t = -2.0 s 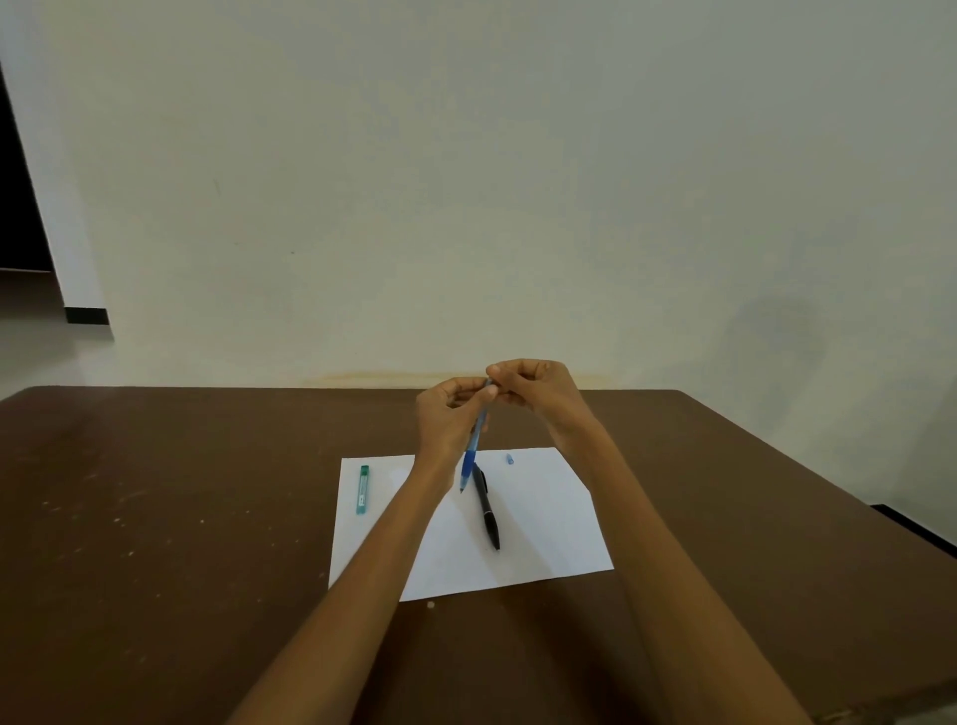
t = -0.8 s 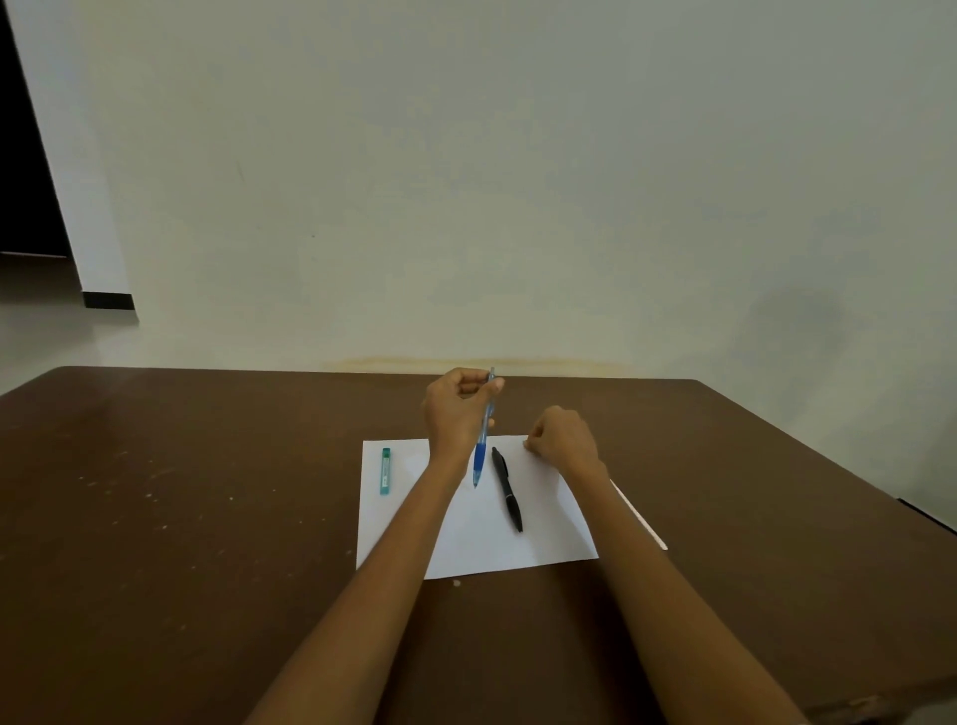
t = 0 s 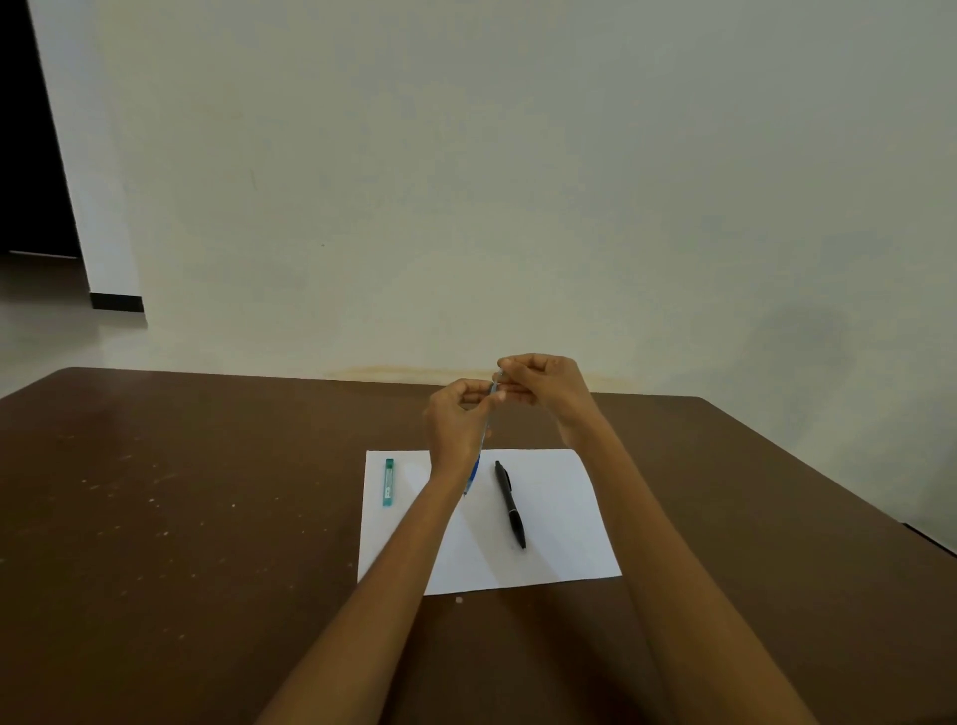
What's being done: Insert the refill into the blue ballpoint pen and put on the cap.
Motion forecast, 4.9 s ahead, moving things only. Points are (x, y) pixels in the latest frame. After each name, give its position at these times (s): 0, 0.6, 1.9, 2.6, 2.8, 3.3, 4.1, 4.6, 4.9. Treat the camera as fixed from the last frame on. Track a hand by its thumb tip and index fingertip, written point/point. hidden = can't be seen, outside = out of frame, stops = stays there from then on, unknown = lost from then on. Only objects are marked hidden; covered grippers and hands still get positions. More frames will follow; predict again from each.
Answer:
blue pen: (480, 445) (485, 399) (484, 403) (480, 417) (479, 415) (483, 414) stops
left hand: (504, 386)/(499, 386) (504, 392)/(496, 391) (385, 420)/(433, 405) (380, 421)/(428, 406) (379, 421)/(427, 405) (380, 418)/(429, 402) (383, 414)/(434, 398) (385, 414)/(436, 399) (393, 407)/(440, 399)
right hand: (503, 362)/(497, 366) (490, 373)/(493, 388) (522, 360)/(513, 380) (514, 376)/(509, 391) (514, 373)/(510, 389) (518, 374)/(513, 391) (517, 373)/(513, 389) (521, 373)/(515, 390) (518, 372)/(505, 379)

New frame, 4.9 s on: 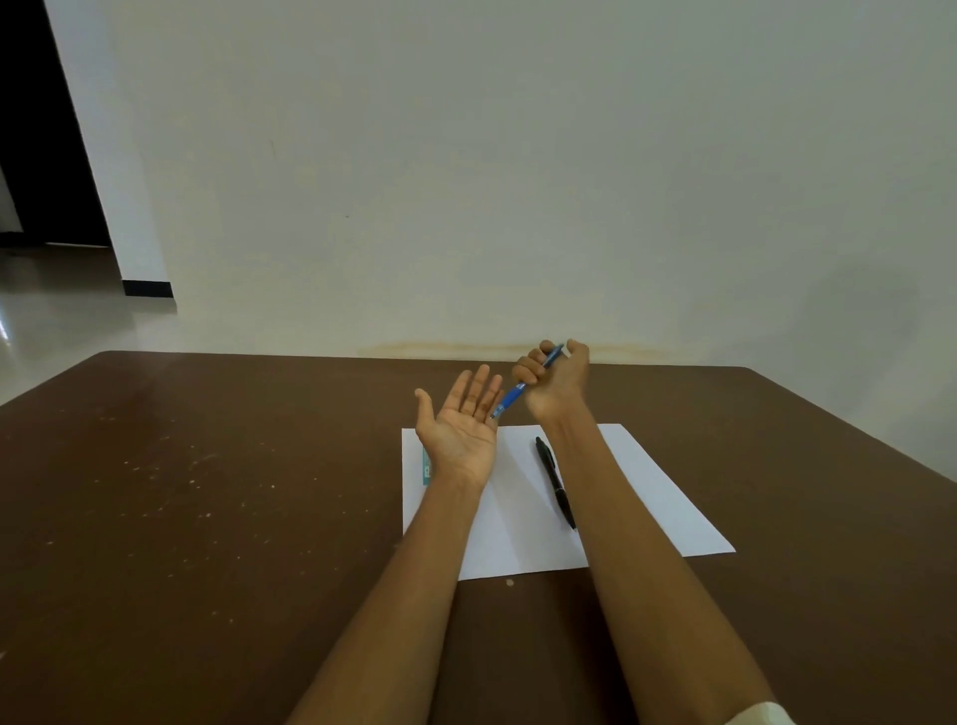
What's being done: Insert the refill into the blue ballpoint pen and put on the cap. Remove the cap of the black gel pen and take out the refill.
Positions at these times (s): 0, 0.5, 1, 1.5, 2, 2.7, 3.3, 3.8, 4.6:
blue pen: (526, 381) (598, 439) (624, 477) stops
black pen: (555, 481) (555, 481) (555, 481) (555, 481) (542, 435) (509, 436) (496, 440) (480, 436) (497, 442)
small black pen cap: hidden hidden hidden hidden hidden hidden (526, 380) (516, 434) (519, 431)
left hand: (428, 383)/(476, 374) (480, 367)/(523, 368) (494, 378)/(522, 380) (489, 386)/(506, 380) (511, 388)/(523, 389) (520, 390)/(518, 387) (509, 396)/(511, 400) (484, 392)/(485, 395) (513, 397)/(516, 401)
right hand: (558, 344)/(545, 351) (578, 393)/(575, 396) (600, 442)/(610, 446) (538, 440)/(565, 440) (527, 395)/(526, 409) (518, 373)/(511, 386) (523, 367)/(522, 383) (515, 426)/(511, 426) (521, 385)/(513, 393)

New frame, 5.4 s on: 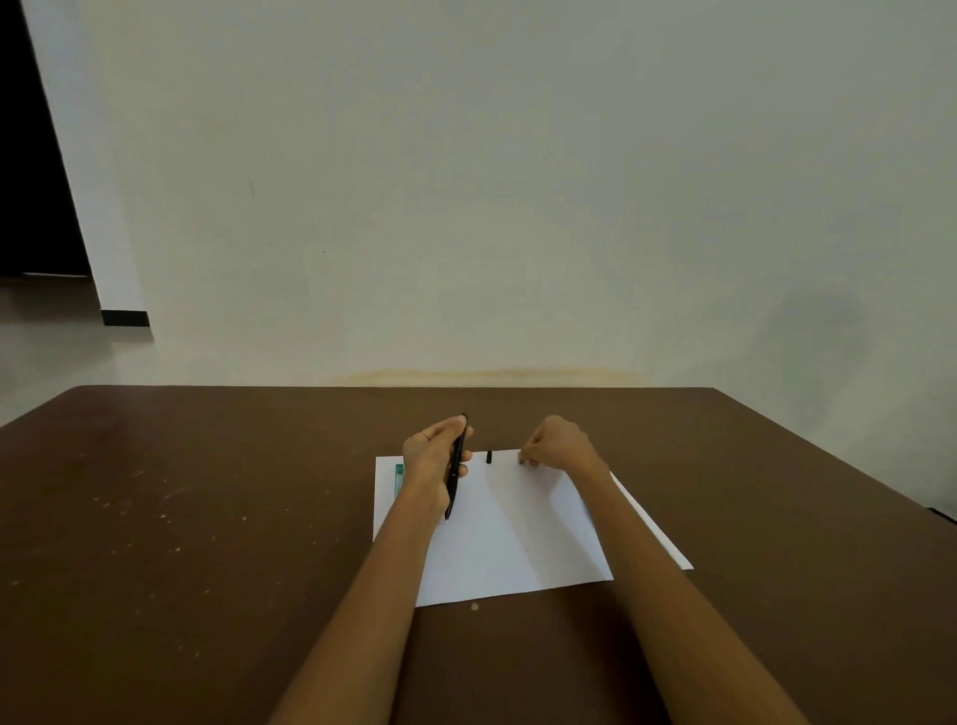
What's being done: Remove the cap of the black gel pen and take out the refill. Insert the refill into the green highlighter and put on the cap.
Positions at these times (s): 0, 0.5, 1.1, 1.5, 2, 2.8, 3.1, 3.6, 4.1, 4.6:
black pen: (455, 466) (452, 469) (478, 503) stops
green refill tube: (399, 478) (399, 478) (399, 478) (399, 478) (387, 496) (387, 471) (378, 454) (388, 459) (420, 453) (401, 456)
small green cap: hidden hidden hidden hidden hidden (404, 441) (406, 449) (405, 468) stops
left hand: (466, 423)/(467, 426) (449, 422)/(457, 424) (425, 412)/(429, 412) (433, 420)/(429, 400) (401, 470)/(374, 460) (402, 450)/(400, 440) (381, 438)/(379, 426) (385, 431)/(381, 425) (389, 417)/(401, 427) (357, 441)/(391, 426)
right hand: (524, 457)/(527, 462) (458, 428)/(471, 443) (467, 486)/(465, 477) (458, 463)/(473, 466) (430, 451)/(433, 456) (401, 431)/(403, 441) (403, 441)/(407, 448) (403, 428)/(414, 451) (407, 449)/(412, 447) (399, 456)/(383, 453)

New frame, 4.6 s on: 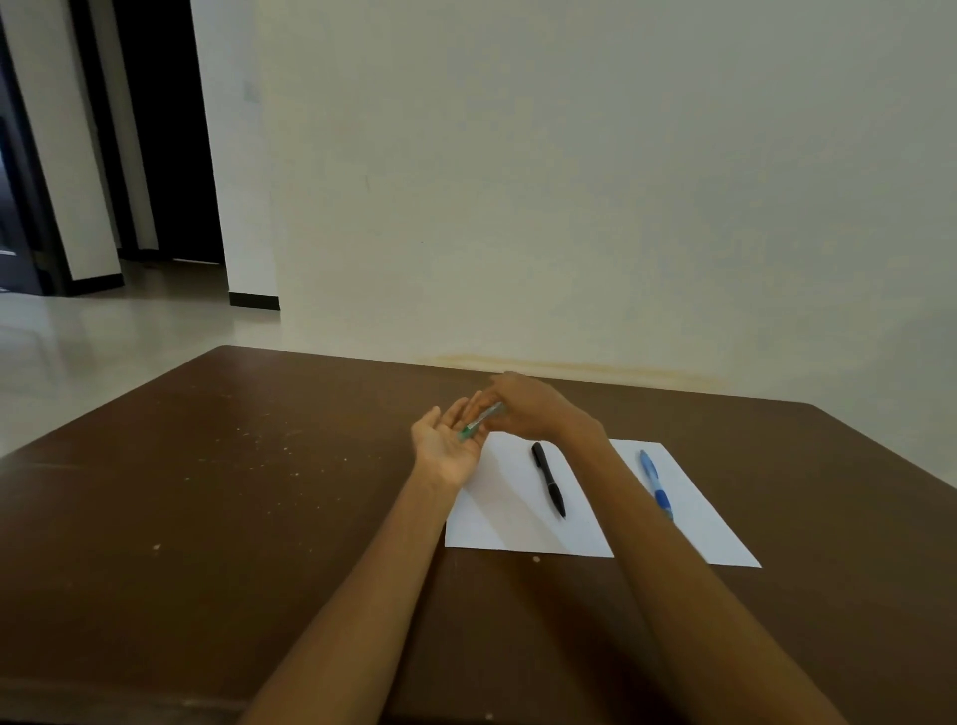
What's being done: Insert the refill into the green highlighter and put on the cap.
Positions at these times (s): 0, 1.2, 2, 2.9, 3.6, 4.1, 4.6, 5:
green refill tube: (481, 420) (539, 401) (510, 385) (457, 411) (463, 408) stops
small green cap: (481, 437) (481, 437) (481, 437) (475, 438) (479, 392) stops
left hand: (442, 408)/(471, 399) (492, 418)/(489, 390) (486, 393)/(473, 378) (454, 385)/(452, 384) (469, 398)/(472, 394) (477, 402)/(478, 395) stops
right hand: (478, 423)/(464, 420) (535, 408)/(523, 402) (513, 391)/(508, 383) (477, 431)/(483, 430) (488, 388)/(478, 383) (496, 389)/(496, 383) stops

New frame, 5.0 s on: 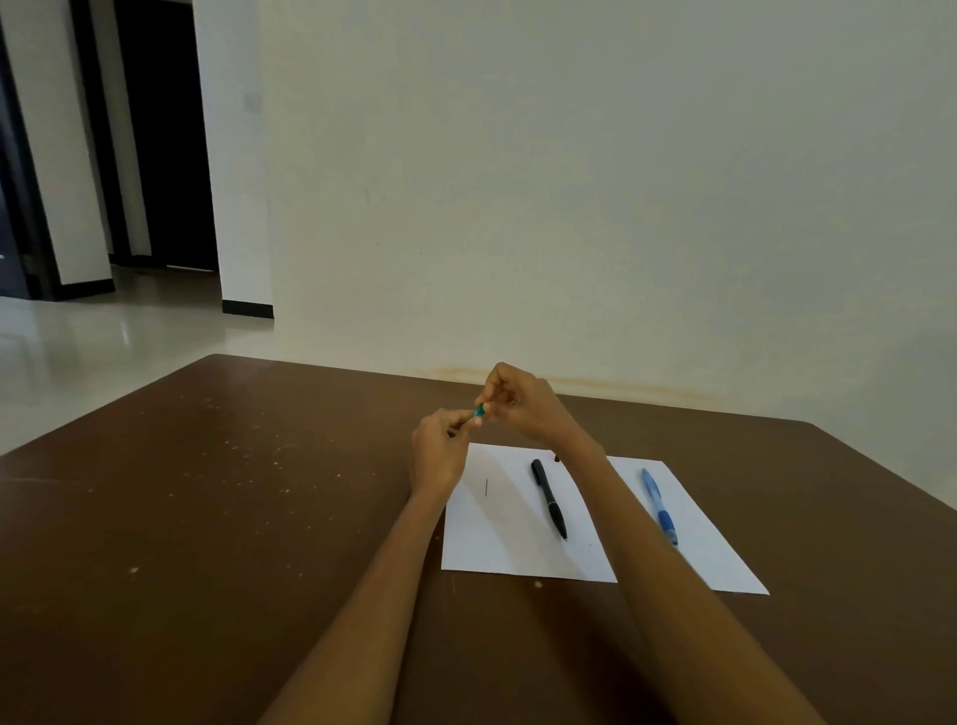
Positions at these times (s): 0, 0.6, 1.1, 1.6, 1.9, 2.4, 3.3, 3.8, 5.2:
green refill tube: (465, 423) (467, 444) (462, 450) (459, 468) (466, 464) stops
thin dark refill: (486, 487) (486, 487) (486, 487) (486, 487) hidden hidden hidden (488, 490) (523, 421)
left hand: (476, 416)/(477, 413) (474, 421)/(470, 418) (469, 442)/(464, 452) (459, 441)/(453, 435) (486, 494)/(480, 470) (487, 502)/(479, 475) (485, 503)/(481, 482) (486, 496)/(479, 472) (522, 419)/(522, 418)
right hand: (490, 403)/(488, 397) (469, 411)/(471, 405) (469, 448)/(472, 440) (480, 437)/(479, 433) (493, 461)/(486, 449) (492, 478)/(497, 464) (494, 478)/(498, 477) (487, 475)/(499, 472) (560, 421)/(556, 447)

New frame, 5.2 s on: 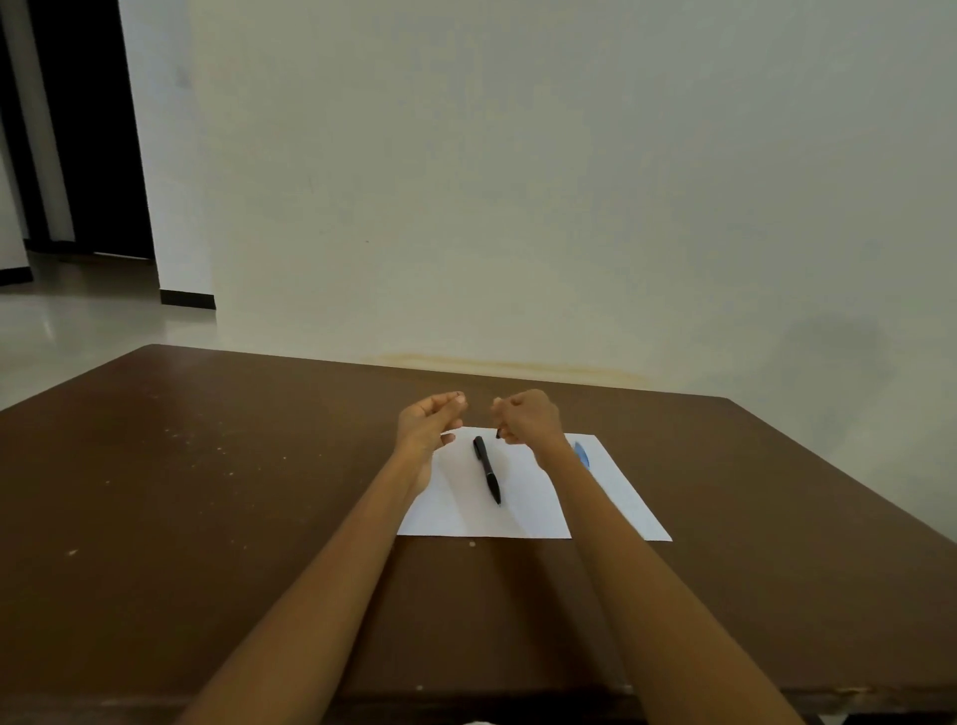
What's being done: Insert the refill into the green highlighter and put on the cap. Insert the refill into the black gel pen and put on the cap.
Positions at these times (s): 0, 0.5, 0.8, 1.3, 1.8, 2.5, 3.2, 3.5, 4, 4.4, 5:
black pen: (487, 469) (494, 451) (483, 428) (470, 422) (477, 429) (477, 432) (481, 411) (483, 411) (473, 405) (471, 380) (465, 387)
tiny pen end plug: hidden hidden hidden hidden hidden hidden (524, 435) (521, 431) (487, 346) (484, 355) hidden
thin dark refill: (464, 401) (453, 399) (447, 399) (436, 398) hidden hidden hidden hidden hidden hidden hidden
left hand: (462, 399)/(463, 397) (433, 393)/(434, 394) (423, 390)/(422, 389) (428, 392)/(426, 388) (436, 397)/(436, 393) (443, 394)/(451, 391) (472, 376)/(478, 382) (473, 376)/(476, 379) (479, 368)/(480, 369) (478, 370)/(475, 368) (470, 370)/(470, 372)
right hand: (498, 400)/(496, 424) (469, 439)/(478, 443) (470, 427)/(458, 412) (468, 429)/(456, 415) (467, 429)/(455, 414) (463, 421)/(452, 410) (532, 432)/(536, 437) (534, 428)/(536, 438) (488, 333)/(489, 343) (485, 343)/(485, 352) (498, 370)/(494, 369)

